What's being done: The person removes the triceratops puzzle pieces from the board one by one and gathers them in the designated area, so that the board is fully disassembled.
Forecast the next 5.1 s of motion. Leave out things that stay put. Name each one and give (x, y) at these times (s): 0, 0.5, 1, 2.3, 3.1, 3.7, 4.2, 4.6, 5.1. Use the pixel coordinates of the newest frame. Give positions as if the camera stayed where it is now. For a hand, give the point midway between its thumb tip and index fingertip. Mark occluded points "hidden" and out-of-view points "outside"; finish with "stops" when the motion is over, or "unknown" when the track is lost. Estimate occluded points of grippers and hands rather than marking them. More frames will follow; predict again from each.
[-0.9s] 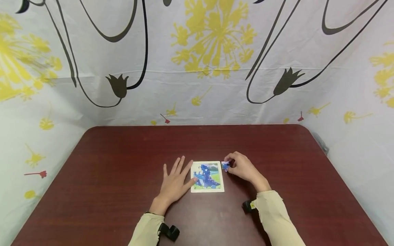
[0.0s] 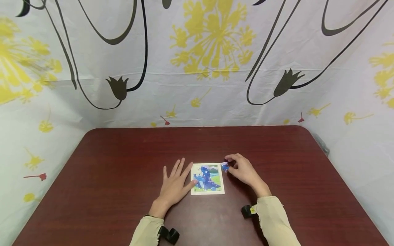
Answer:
right hand: (231, 163) (231, 167) (226, 165) (206, 171) (206, 171) (207, 169) (208, 169) (207, 169) (211, 167)

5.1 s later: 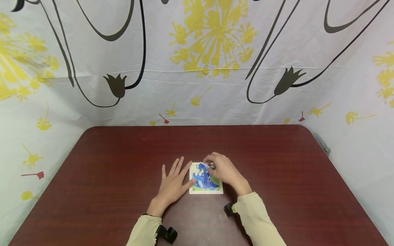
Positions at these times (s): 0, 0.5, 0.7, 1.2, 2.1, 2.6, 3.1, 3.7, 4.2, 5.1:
puzzle edge piece with blue frill and white sky: (203, 167) (211, 167) (210, 168) (210, 168) (235, 163) stops
right hand: (210, 166) (214, 168) (211, 171) (211, 171) (242, 164) (243, 165) (242, 166) (241, 167) (242, 166) (217, 172)

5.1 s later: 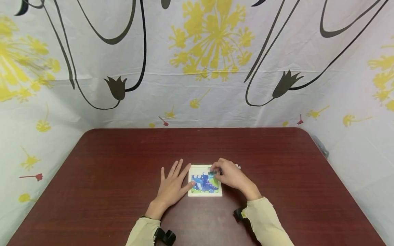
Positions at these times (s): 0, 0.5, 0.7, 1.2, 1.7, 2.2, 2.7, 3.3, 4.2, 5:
puzzle corner piece with dark green mountain: (212, 172) (212, 172) (212, 172) (212, 172) (212, 171) (214, 168) (231, 161) (241, 162) (246, 166) (246, 167)
right hand: (216, 174) (214, 176) (214, 176) (213, 175) (216, 171) (218, 167) (235, 160) (247, 162) (251, 167) (251, 168)

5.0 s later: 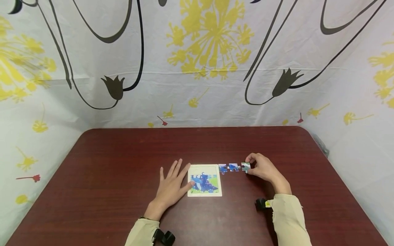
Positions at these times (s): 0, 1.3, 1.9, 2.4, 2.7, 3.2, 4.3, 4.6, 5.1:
light blue puzzle piece with dinosaur snout: (196, 180) (196, 180) (197, 180) (197, 179) (197, 180) (196, 179) (216, 167) (223, 173) (225, 177)
right hand: (251, 168) (202, 180) (202, 180) (202, 180) (201, 180) (202, 178) (223, 167) (230, 171) (232, 176)

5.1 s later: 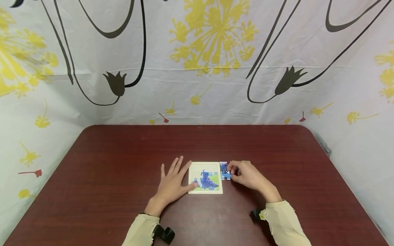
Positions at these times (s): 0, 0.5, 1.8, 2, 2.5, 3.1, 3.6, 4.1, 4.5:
dark blue puzzle piece with dinosaur body: (205, 177) (205, 177) (205, 177) (205, 177) (206, 176) (205, 176) (205, 175) (206, 173) (221, 166)
right hand: (233, 174) (233, 176) (214, 177) (211, 177) (210, 177) (211, 176) (210, 176) (211, 173) (226, 166)

